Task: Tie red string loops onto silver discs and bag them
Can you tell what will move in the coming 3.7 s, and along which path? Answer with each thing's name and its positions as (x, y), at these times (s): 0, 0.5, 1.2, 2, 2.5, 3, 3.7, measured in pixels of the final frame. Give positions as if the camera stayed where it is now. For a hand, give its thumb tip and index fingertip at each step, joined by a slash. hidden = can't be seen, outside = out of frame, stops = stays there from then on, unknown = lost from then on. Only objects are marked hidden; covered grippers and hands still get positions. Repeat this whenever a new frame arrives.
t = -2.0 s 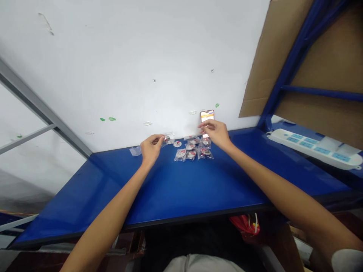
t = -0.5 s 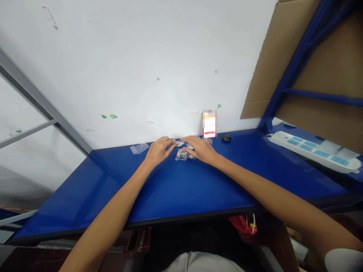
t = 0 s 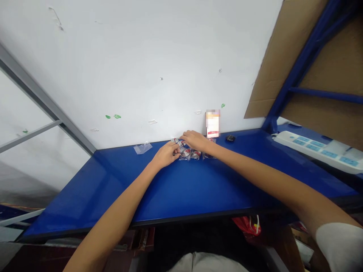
clear zip bag: (142, 148) (142, 148) (154, 144) (189, 146) (191, 147) (192, 150) (190, 146)
left hand: (180, 154)/(180, 154) (169, 140)/(169, 142) (149, 139)/(149, 138) (189, 144)/(187, 144) (190, 145)/(185, 146) (196, 155)/(185, 156) (172, 141)/(172, 140)
right hand: (185, 142)/(182, 141) (200, 133)/(198, 135) (194, 143)/(193, 145) (190, 150)/(187, 135) (192, 151)/(190, 140) (188, 157)/(186, 146) (192, 151)/(193, 145)

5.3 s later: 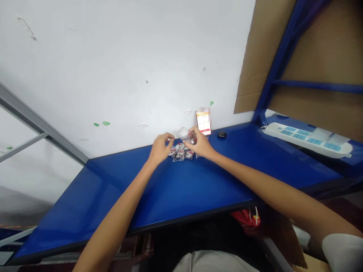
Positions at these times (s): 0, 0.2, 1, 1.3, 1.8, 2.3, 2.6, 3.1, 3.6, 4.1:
clear zip bag: (184, 135) (183, 143) (181, 144) (184, 146) (184, 149) (185, 149) (184, 150) (184, 147) (186, 148) (183, 143)
round printed silver disc: (170, 141) (170, 140) (171, 140) (178, 148) (178, 151) (182, 150) (185, 150) (185, 147) (188, 149) (186, 142)
right hand: (185, 142)/(190, 136) (184, 147)/(187, 139) (184, 149)/(186, 141) (183, 153)/(184, 143) (183, 156)/(183, 145) (183, 158)/(182, 146) (183, 158)/(182, 146) (183, 155)/(180, 143) (184, 153)/(182, 146) (182, 148)/(183, 141)

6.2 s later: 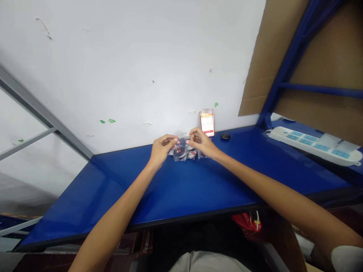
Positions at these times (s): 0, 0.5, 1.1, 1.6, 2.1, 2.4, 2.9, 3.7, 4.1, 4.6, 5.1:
clear zip bag: (181, 148) (183, 147) (183, 148) (183, 148) (183, 148) (182, 148) (184, 145) (163, 147) (161, 146) hidden hidden
round printed silver disc: (179, 151) (182, 149) (183, 148) (183, 149) (183, 149) (182, 148) (184, 146) (163, 147) (160, 146) hidden hidden
bagged silver disc: (191, 155) (191, 155) (191, 155) (191, 155) (191, 155) (191, 155) (191, 155) (191, 155) (191, 155) (191, 157) (184, 159)
left hand: (179, 139)/(179, 140) (180, 140)/(180, 138) (177, 141)/(180, 142) (183, 143)/(180, 138) (178, 142)/(181, 140) (178, 141)/(182, 142) (181, 142)/(181, 139) (163, 149)/(166, 149) (165, 144)/(166, 146) (173, 148)/(171, 144) (177, 152)/(172, 143)
right hand: (186, 142)/(190, 138) (186, 139)/(186, 142) (188, 138)/(186, 139) (185, 142)/(185, 140) (189, 140)/(184, 139) (188, 140)/(185, 142) (185, 142)/(187, 144) (197, 139)/(194, 141) (197, 140)/(194, 139) (185, 154)/(183, 143) (178, 155)/(176, 147)

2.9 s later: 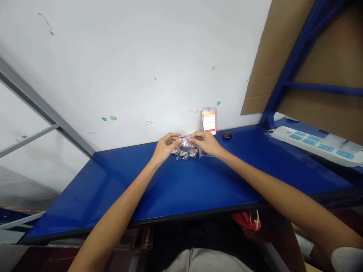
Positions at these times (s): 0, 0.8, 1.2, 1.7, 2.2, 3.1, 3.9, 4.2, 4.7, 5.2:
clear zip bag: (185, 144) (164, 146) (162, 145) hidden hidden (156, 146) stops
round printed silver disc: (185, 144) (163, 146) (161, 144) hidden hidden (157, 146) hidden hidden (159, 145) (159, 144)
bagged silver disc: (193, 153) (193, 153) (193, 153) (191, 155) (185, 158) hidden hidden hidden hidden hidden
clear zip bag: hidden (206, 152) (206, 152) (206, 152) (206, 152) (206, 152) (206, 152) (206, 152) (197, 153) (189, 154)
left hand: (182, 141)/(182, 138) (164, 147)/(167, 147) (166, 142)/(166, 144) (174, 147)/(172, 142) (178, 151)/(172, 142) (176, 137)/(183, 147) (170, 138)/(172, 154) (170, 139)/(170, 154) (159, 134)/(162, 140) (170, 146)/(173, 146)
right hand: (187, 140)/(188, 142) (198, 138)/(195, 140) (198, 139)/(195, 138) (186, 152)/(184, 142) (179, 154)/(177, 146) (181, 139)/(185, 152) (163, 179)/(175, 172) (163, 182)/(170, 173) (181, 151)/(178, 150) (191, 162)/(186, 151)

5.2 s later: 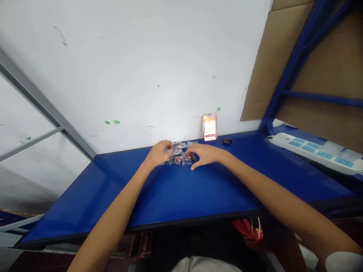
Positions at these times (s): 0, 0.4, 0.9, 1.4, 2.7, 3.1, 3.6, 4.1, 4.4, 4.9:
clear zip bag: (190, 158) (193, 153) (186, 149) (188, 144) (200, 145) (202, 146) (184, 149) (146, 146) (143, 150) (143, 150)
dark printed silver disc: (190, 158) (194, 153) (189, 152) hidden (184, 154) (178, 153) hidden hidden hidden hidden
left hand: (171, 150)/(174, 150) (181, 162)/(182, 162) (176, 148)/(178, 148) (180, 146)/(181, 146) (191, 155)/(190, 151) (182, 151)/(183, 150) (184, 146)/(180, 148) (146, 146)/(141, 149) (135, 141)/(133, 144) (145, 151)/(145, 151)
right hand: (192, 166)/(187, 155) (193, 155)/(188, 153) (185, 150)/(187, 149) (188, 143)/(193, 146) (202, 138)/(201, 140) (204, 139)/(205, 140) (187, 142)/(190, 143) (190, 142)/(188, 141) (192, 142)/(189, 141) (191, 147)/(187, 147)

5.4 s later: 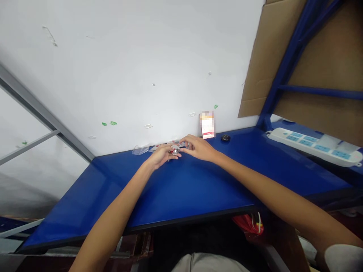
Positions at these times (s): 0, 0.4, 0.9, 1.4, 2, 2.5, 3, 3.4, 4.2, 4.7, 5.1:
dark printed silver disc: (175, 151) (183, 153) (204, 155) (200, 160) (202, 157) (206, 152) (204, 152) stops
bagged silver disc: (168, 157) (168, 157) (168, 157) (168, 157) (168, 157) hidden hidden hidden hidden hidden (174, 152)
left hand: (176, 149)/(180, 146) (182, 151)/(188, 151) (187, 162)/(190, 151) (191, 168)/(197, 150) (194, 168)/(200, 158) (183, 156)/(188, 153) (176, 152)/(180, 151) (181, 154)/(185, 154) (176, 154)/(179, 148) (178, 154)/(183, 150) (176, 154)/(178, 149)
right hand: (183, 150)/(179, 145) (184, 150)/(182, 152) (203, 155)/(204, 155) (202, 160)/(201, 159) (206, 162)/(201, 153) (209, 157)/(204, 151) (204, 151)/(203, 151) (203, 153)/(203, 152) (204, 155)/(204, 154) (204, 155)/(202, 154) (207, 154)/(206, 153)

